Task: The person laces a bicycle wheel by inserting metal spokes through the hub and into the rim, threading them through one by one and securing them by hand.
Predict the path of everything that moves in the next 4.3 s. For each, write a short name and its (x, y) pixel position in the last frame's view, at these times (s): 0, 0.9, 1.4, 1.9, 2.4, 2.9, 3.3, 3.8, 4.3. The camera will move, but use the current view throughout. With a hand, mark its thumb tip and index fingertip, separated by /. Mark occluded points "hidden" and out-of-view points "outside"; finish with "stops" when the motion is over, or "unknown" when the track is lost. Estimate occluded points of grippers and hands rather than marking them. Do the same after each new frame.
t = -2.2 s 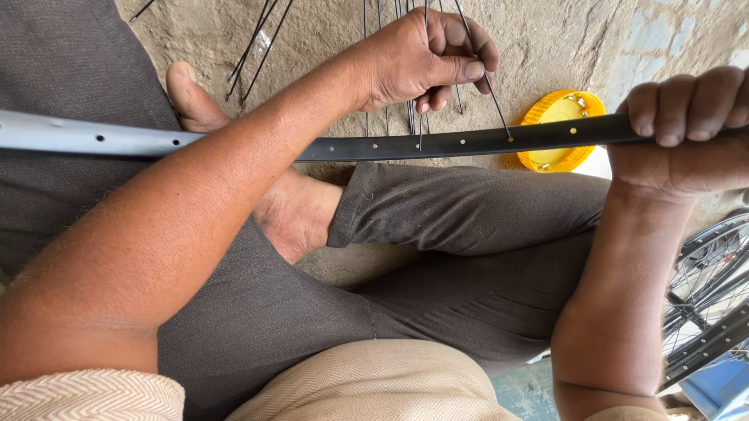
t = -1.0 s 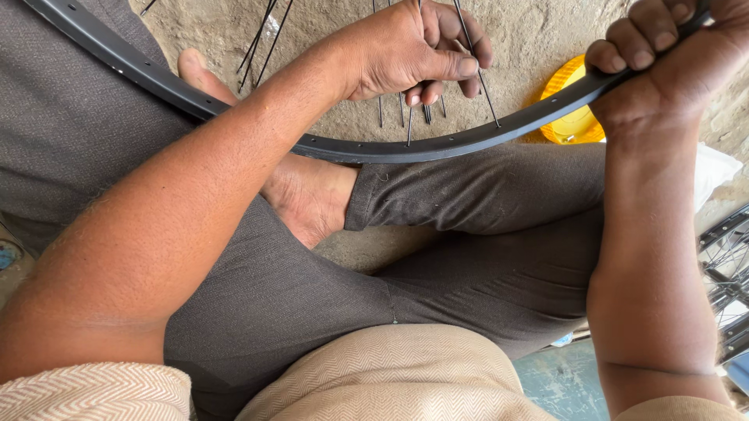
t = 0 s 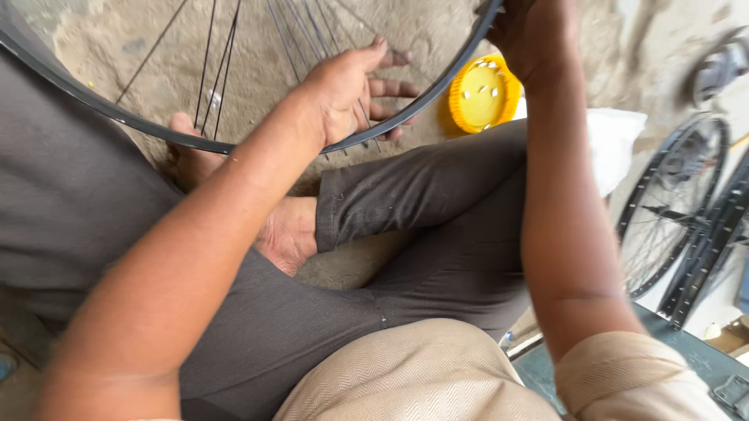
black bicycle wheel with hub and loose spokes: (252, 18) outside outside outside outside outside outside outside outside
left hand: (381, 36)/(409, 61) (382, 25)/(408, 47) (385, 20)/(413, 40) (385, 26)/(411, 43) (383, 25)/(410, 44) (384, 24)/(411, 43) (384, 24)/(412, 43) (386, 23)/(414, 43) (393, 24)/(418, 46)
right hand: outside (468, 79)/(462, 71) (464, 80)/(459, 75) (456, 70)/(454, 69) (464, 69)/(453, 75) (463, 69)/(446, 90) (466, 72)/(451, 90) (463, 64)/(456, 67) (506, 53)/(497, 63)

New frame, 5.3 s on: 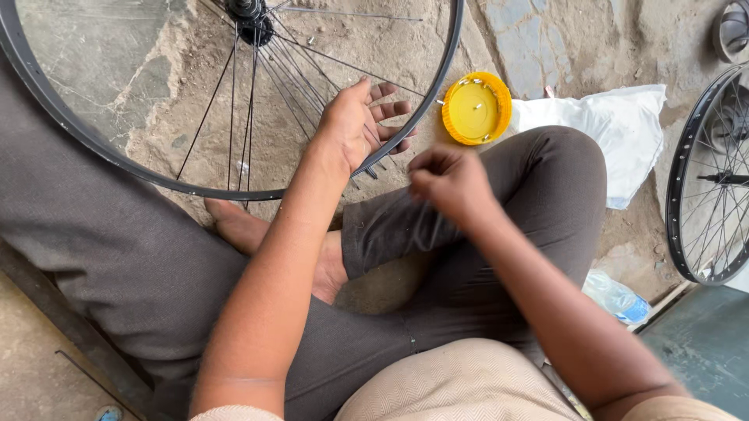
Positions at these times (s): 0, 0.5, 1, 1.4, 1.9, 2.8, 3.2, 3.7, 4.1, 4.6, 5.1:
black bicycle wheel with hub and loose spokes: (253, 23) (249, 29) (249, 34) (247, 36) (244, 41) (253, 21) (281, 61) (289, 41) (275, 25) (264, 16) (270, 19)
left hand: (363, 80)/(392, 90) (357, 81)/(388, 91) (357, 82)/(387, 93) (357, 85)/(386, 96) (358, 87)/(385, 98) (410, 162)/(382, 149) (395, 196)/(365, 161) (372, 210)/(363, 199) (357, 211)/(355, 191) (309, 132)/(308, 102) outside
right hand: (417, 171)/(415, 168) (397, 170)/(397, 170) (396, 165)/(394, 165) (399, 159)/(391, 166) (396, 158)/(390, 161) (417, 178)/(407, 175) (442, 159)/(420, 138) (433, 179)/(412, 165) (434, 170)/(396, 160) (416, 167)/(394, 162) (365, 215)/(339, 200)

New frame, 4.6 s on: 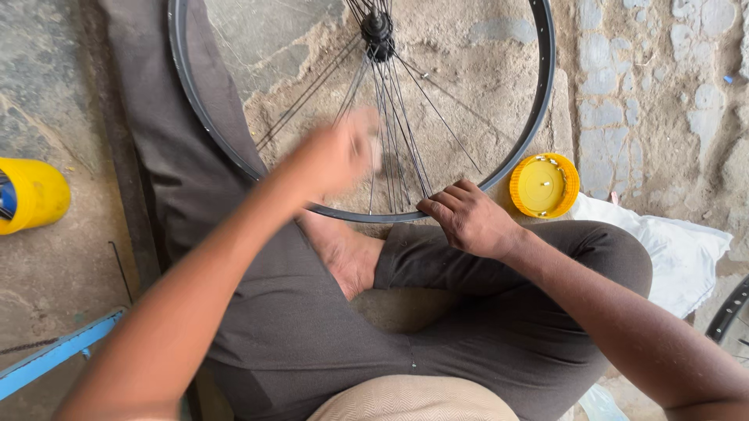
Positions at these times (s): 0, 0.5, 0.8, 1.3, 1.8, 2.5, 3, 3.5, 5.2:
black bicycle wheel with hub and loose spokes: (378, 35) (381, 39) (381, 39) (377, 28) (378, 20) (383, 19) (385, 21) (372, 14) (374, 36)
left hand: (364, 140)/(376, 117) (391, 5)/(379, 2) (393, 12)/(381, 16) (394, 102)/(386, 115) (400, 98)/(396, 106) (403, 103)/(405, 102) (403, 105)/(405, 106) (399, 103)/(400, 107) (409, 102)/(413, 109)
right hand: (440, 217)/(422, 202) (374, 234)/(358, 209) (377, 195)/(376, 170) (407, 132)/(415, 126) (496, 39)/(499, 38) (411, 3)/(419, 15) outside/(427, 5) unknown

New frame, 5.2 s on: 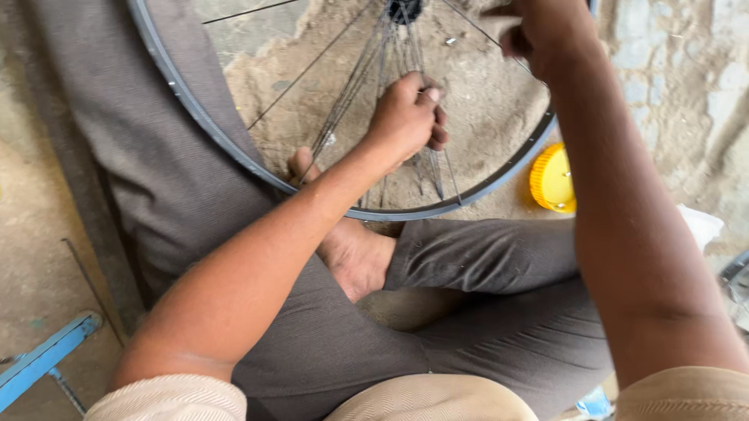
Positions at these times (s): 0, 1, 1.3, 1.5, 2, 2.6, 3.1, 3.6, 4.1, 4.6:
black bicycle wheel with hub and loose spokes: (404, 8) (404, 63) (375, 82) (375, 95) (366, 118) (370, 127) (365, 91) (381, 78) (384, 67) (388, 65)
small silver spoke nipple: hidden hidden hidden hidden hidden hidden hidden hidden (532, 225) (522, 211)
left hand: (440, 92)/(443, 100) (470, 147)/(474, 140) (464, 143)/(466, 139) (460, 144)/(464, 142) (463, 146)/(464, 147) (467, 160)/(463, 151) (460, 141)/(459, 138) (489, 175)/(488, 174) (506, 181)/(506, 182) (509, 182)/(509, 180)
right hand: outside (506, 335)/(502, 315) (483, 338)/(480, 320) (491, 344)/(488, 325) (499, 311)/(500, 296) (596, 194)/(599, 186) (575, 193)/(572, 181) (574, 186)/(564, 180) (543, 229)/(540, 219) (523, 213)/(539, 211)

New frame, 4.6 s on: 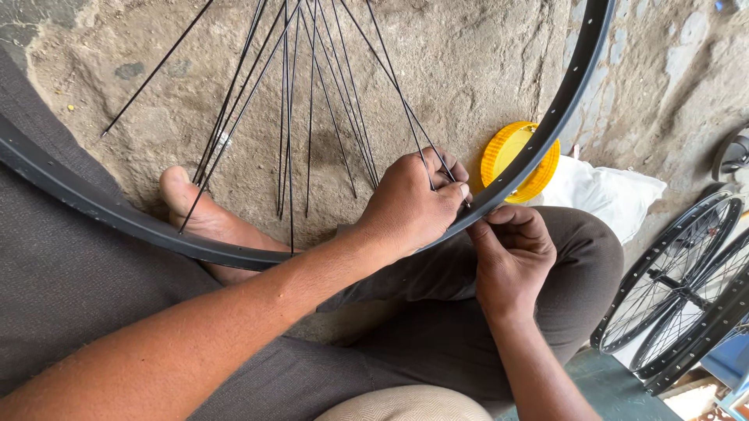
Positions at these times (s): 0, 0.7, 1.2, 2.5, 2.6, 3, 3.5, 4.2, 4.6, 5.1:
black bicycle wheel with hub and loose spokes: (293, 18) outside outside outside outside outside outside outside outside outside
small silver spoke nipple: (474, 216) (480, 215) (473, 216) hidden hidden hidden (452, 196) (510, 162) (504, 156) (503, 160)
small silver spoke nipple: hidden hidden hidden hidden hidden hidden (563, 204) (441, 229) (441, 225) (448, 223)
left hand: (459, 185)/(460, 180) (468, 199)/(457, 176) (473, 193)/(457, 170) (463, 199)/(450, 170) (456, 195)/(437, 175) (445, 197)/(425, 176) (398, 213)/(389, 206) (437, 188)/(441, 184) (440, 185)/(435, 180) (438, 186)/(435, 177)
right hand: (475, 218)/(493, 217) (471, 218)/(495, 212) (470, 217)/(483, 216) (531, 165)/(526, 157) (527, 164)/(524, 156) (536, 164)/(537, 159) (579, 216)/(575, 201) (442, 227)/(456, 227) (442, 224)/(456, 230) (445, 220)/(459, 228)

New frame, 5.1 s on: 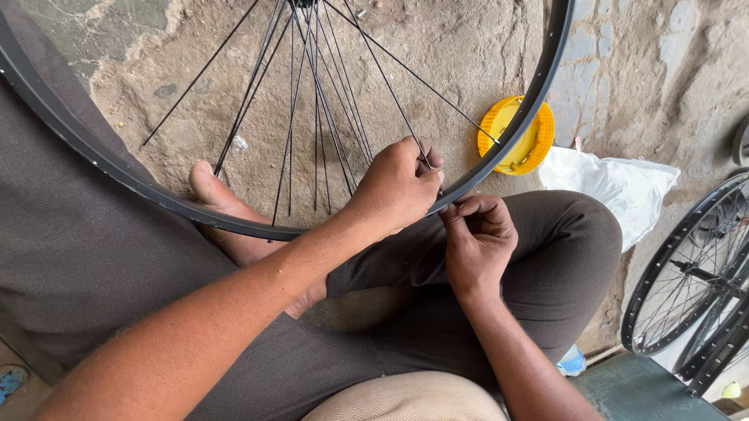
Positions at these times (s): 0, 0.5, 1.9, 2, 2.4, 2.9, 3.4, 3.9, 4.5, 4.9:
black bicycle wheel with hub and loose spokes: (303, 2) (301, 2) outside outside outside outside outside outside outside outside
small silver spoke nipple: (449, 207) (447, 205) (445, 202) (443, 203) (439, 203) (433, 202) hidden hidden hidden hidden
left hand: (437, 172)/(434, 165) (437, 175)/(434, 168) (441, 183)/(437, 167) (441, 183)/(429, 165) (441, 176)/(420, 159) (435, 171)/(414, 156) (431, 181)/(413, 160) (261, 209)/(271, 177) (351, 104)/(333, 71) (380, 94)/(383, 98)
right hand: (447, 205)/(461, 211) (450, 206)/(463, 211) (441, 203)/(446, 199) (442, 203)/(443, 198) (436, 202)/(438, 199) (432, 202)/(435, 199) (496, 182)/(478, 152) (346, 244)/(326, 220) (357, 67)/(352, 54) outside

